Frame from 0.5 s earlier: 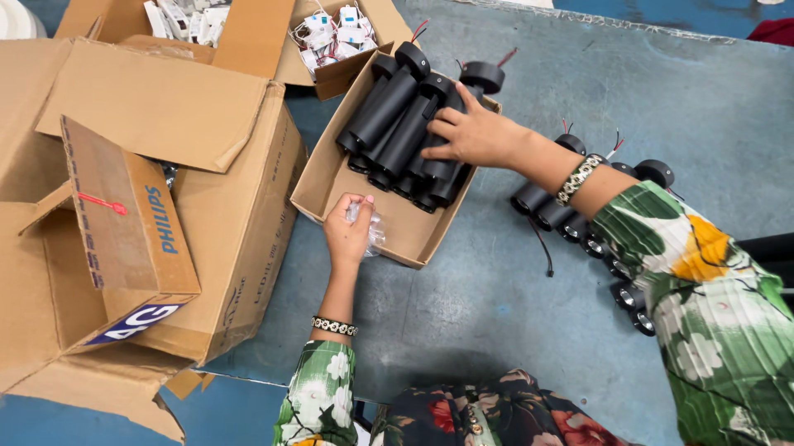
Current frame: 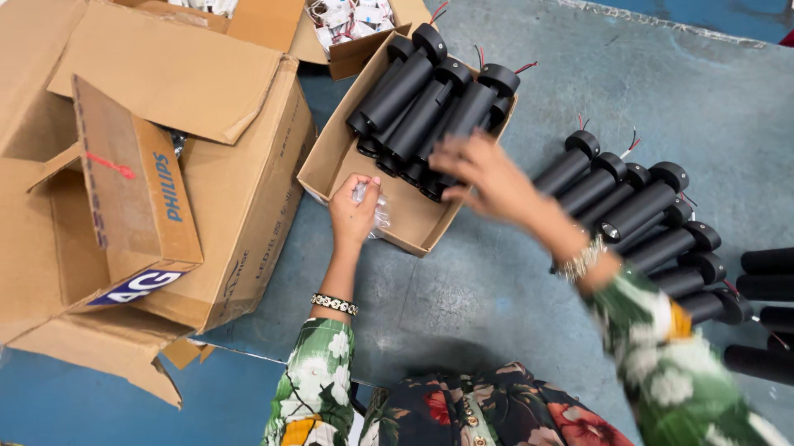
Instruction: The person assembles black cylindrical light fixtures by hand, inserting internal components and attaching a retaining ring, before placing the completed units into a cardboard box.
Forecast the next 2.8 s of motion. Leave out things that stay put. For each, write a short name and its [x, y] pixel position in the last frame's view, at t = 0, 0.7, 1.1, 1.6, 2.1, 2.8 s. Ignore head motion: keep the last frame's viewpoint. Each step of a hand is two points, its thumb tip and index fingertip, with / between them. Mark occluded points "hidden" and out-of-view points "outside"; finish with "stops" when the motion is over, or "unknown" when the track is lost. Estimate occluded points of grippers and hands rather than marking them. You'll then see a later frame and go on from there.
crumpled clear plastic wrapper: [375, 211] [382, 374] [328, 393] outside outside outside
left hand: [375, 178]/[374, 185] [371, 332]/[377, 335] [308, 356]/[316, 357] outside outside outside
right hand: [453, 198]/[436, 174] [473, 351]/[474, 345] outside outside outside outside

